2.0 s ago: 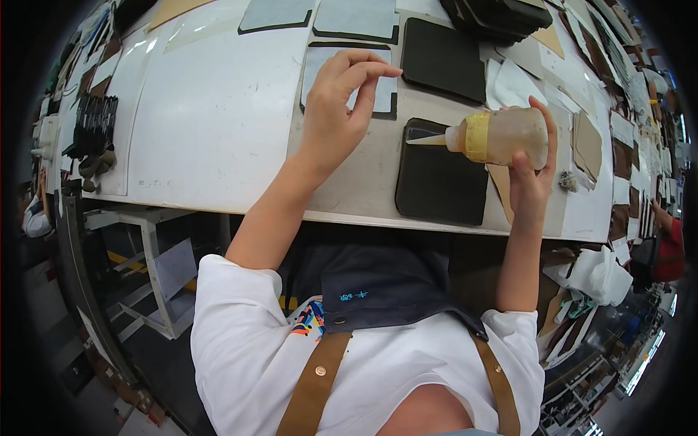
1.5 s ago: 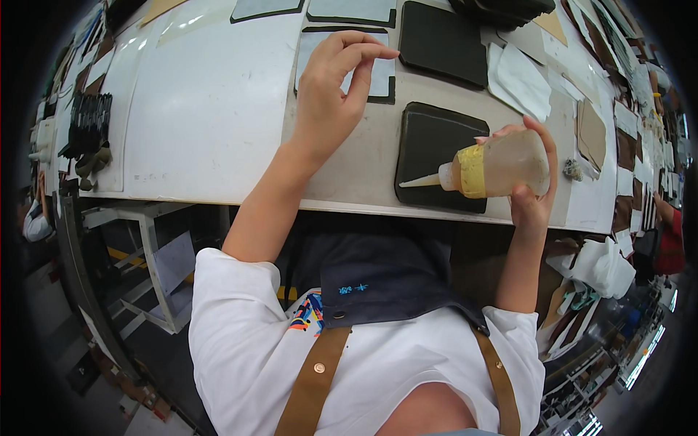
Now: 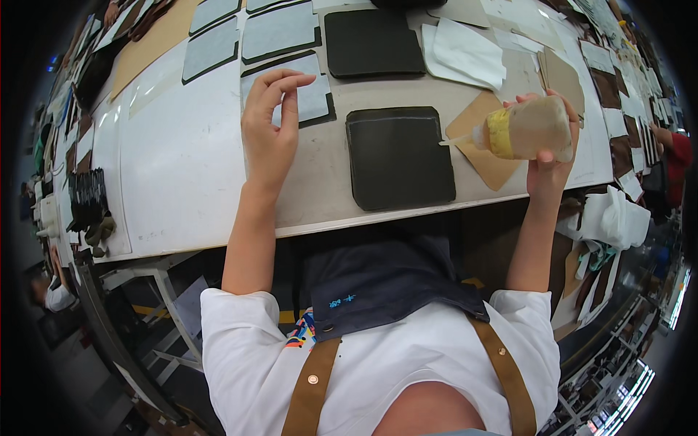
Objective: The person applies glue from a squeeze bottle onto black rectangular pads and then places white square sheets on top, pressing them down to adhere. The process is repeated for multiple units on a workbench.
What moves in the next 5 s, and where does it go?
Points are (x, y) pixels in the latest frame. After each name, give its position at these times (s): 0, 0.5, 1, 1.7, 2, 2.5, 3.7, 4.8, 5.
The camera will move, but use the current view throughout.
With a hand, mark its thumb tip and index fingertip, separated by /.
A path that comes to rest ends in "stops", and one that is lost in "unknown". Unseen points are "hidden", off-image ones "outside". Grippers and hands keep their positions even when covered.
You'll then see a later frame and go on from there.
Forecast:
glue squeeze bottle with yellow band: (519, 131) (528, 145) (524, 160) (539, 185) (532, 216) (502, 248) (542, 156) (552, 155) (552, 155)
white square sheet: (468, 52) (468, 52) (468, 52) (468, 52) (468, 52) (468, 52) (468, 52) (465, 45) (529, 62)
left hand: (291, 91)/(310, 80) (291, 91)/(309, 80) (290, 91)/(307, 80) (287, 89)/(306, 79) (286, 88)/(305, 77) (287, 87)/(304, 76) (294, 91)/(311, 80) (431, 83)/(446, 65) (431, 84)/(445, 66)
right hand: (543, 156)/(546, 89) (546, 175)/(556, 102) (546, 194)/(554, 113) (570, 211)/(558, 151) (554, 245)/(557, 197) (486, 278)/(547, 248) (566, 171)/(570, 167) (460, 57)/(467, 66) (552, 50)/(541, 55)

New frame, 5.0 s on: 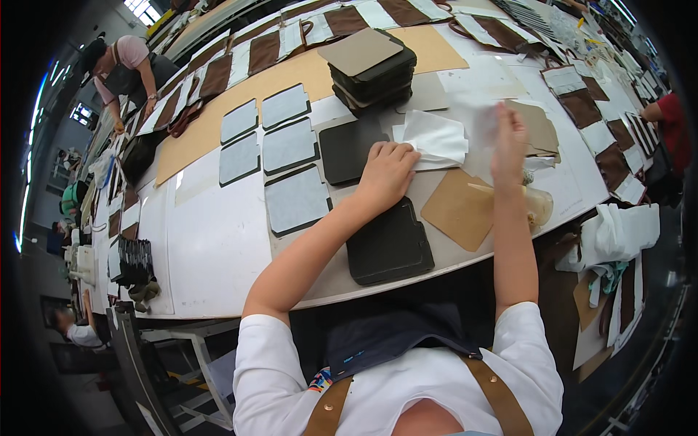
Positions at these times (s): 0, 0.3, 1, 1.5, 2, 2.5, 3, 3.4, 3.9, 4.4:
white square sheet: (487, 124) (539, 96) (384, 230) (389, 239) stops
left hand: (410, 173)/(418, 155) (426, 168)/(425, 145) (350, 215)/(370, 210) (365, 247)/(348, 211) (367, 249)/(360, 230) (367, 248)/(359, 229) (365, 251)/(357, 230) (364, 251)/(356, 230) (353, 244)/(353, 230) (363, 257)/(354, 230)
right hand: (501, 105)/(494, 113) (540, 121)/(538, 122) (420, 219)/(419, 215) (423, 228)/(427, 228) (416, 226)/(424, 223) (417, 227)/(420, 215) (416, 229)/(414, 217) (415, 229)/(413, 217) (417, 233)/(414, 215) (414, 239)/(412, 214)

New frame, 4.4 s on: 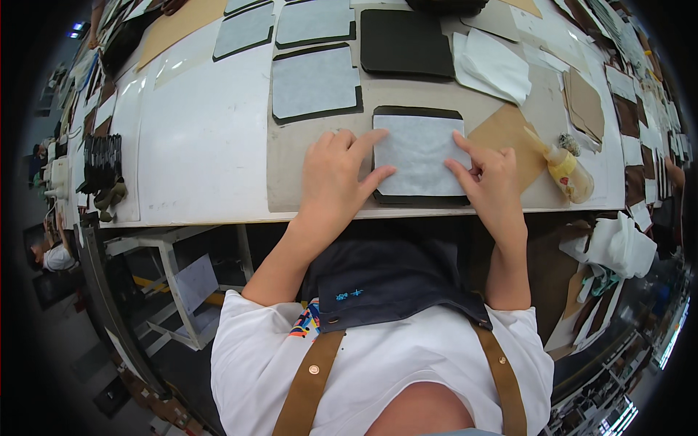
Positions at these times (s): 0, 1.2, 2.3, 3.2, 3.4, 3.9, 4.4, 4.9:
black rectangular pad: (420, 155) (420, 155) (420, 155) (421, 155) (421, 157) (417, 160) (256, 90) (242, 87)
white square sheet: (420, 156) (418, 156) (418, 156) (419, 156) (420, 157) (416, 160) (256, 89) (242, 86)
left hand: (386, 169)/(384, 133) (383, 174)/(388, 135) (380, 225)/(380, 163) (379, 247)/(377, 212) (376, 236)/(372, 204) (348, 155)/(359, 175) (219, 88)/(223, 91) (213, 88)/(208, 91)
right hand: (450, 165)/(455, 136) (459, 174)/(463, 136) (443, 215)/(466, 156) (442, 208)/(446, 205) (445, 207)/(446, 205) (447, 207)/(448, 205) (482, 184)/(485, 176) (587, 180)/(606, 174)

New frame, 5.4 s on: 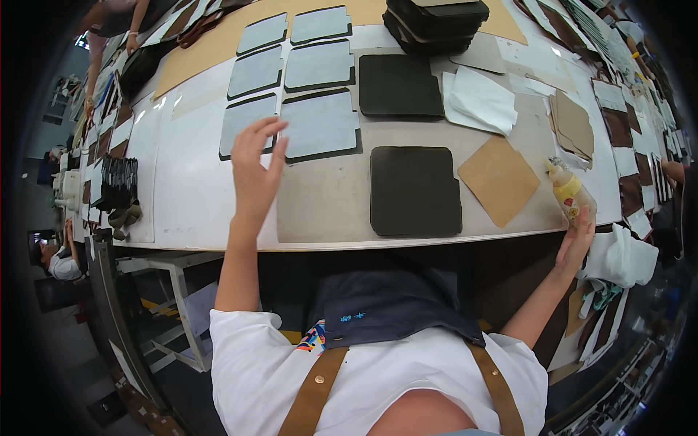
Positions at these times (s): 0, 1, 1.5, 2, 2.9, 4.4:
glue squeeze bottle with yellow band: (571, 195) (507, 200) (492, 201) (454, 198) (425, 156) (526, 150)
left hand: (286, 141)/(284, 125) (389, 205)/(403, 181) (375, 196)/(385, 182) (361, 187)/(371, 176) (344, 177)/(354, 167) (341, 175)/(349, 166)
right hand: (585, 209)/(585, 199) (508, 209)/(553, 185) (491, 214)/(541, 187) (448, 215)/(505, 181) (463, 164)/(486, 113) (574, 155)/(554, 126)

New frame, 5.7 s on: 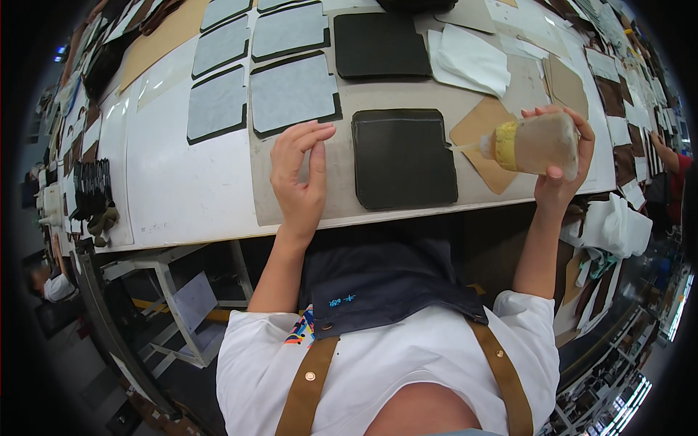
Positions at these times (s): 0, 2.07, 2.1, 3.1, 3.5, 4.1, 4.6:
glue squeeze bottle with yellow band: (527, 145) (520, 241) (518, 244) (453, 254) (507, 200) (550, 165) (550, 165)
right hand: (551, 171)/(565, 105) (538, 275)/(560, 227) (527, 279)/(559, 234) (432, 299)/(507, 255) (548, 254)/(542, 180) (524, 103)/(527, 84) (457, 61)/(461, 61)

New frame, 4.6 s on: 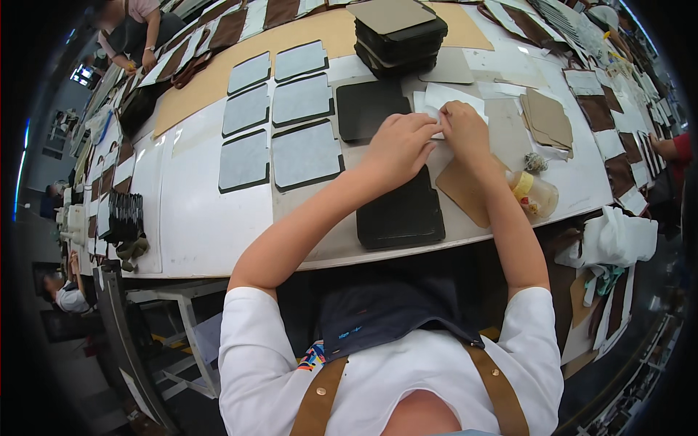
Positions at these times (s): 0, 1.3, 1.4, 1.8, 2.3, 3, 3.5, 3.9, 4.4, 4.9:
white square sheet: (454, 101) (408, 193) (405, 196) (407, 208) (396, 203) (397, 205) stops
left hand: (430, 145)/(440, 129) (373, 170)/(392, 172) (370, 172)/(389, 174) (375, 216)/(357, 171) (370, 211)/(369, 194) (372, 213)/(368, 193) (370, 215)/(367, 195) (367, 217)/(365, 195) (367, 218)/(363, 194) (388, 221)/(388, 183)
right hand: (441, 115)/(445, 114) (443, 177)/(442, 173) (440, 185)/(440, 181) (437, 194)/(439, 191) (424, 186)/(434, 185) (427, 194)/(429, 179) (428, 199)/(428, 185) (427, 202)/(427, 186) (429, 212)/(429, 186) (406, 215)/(394, 182)

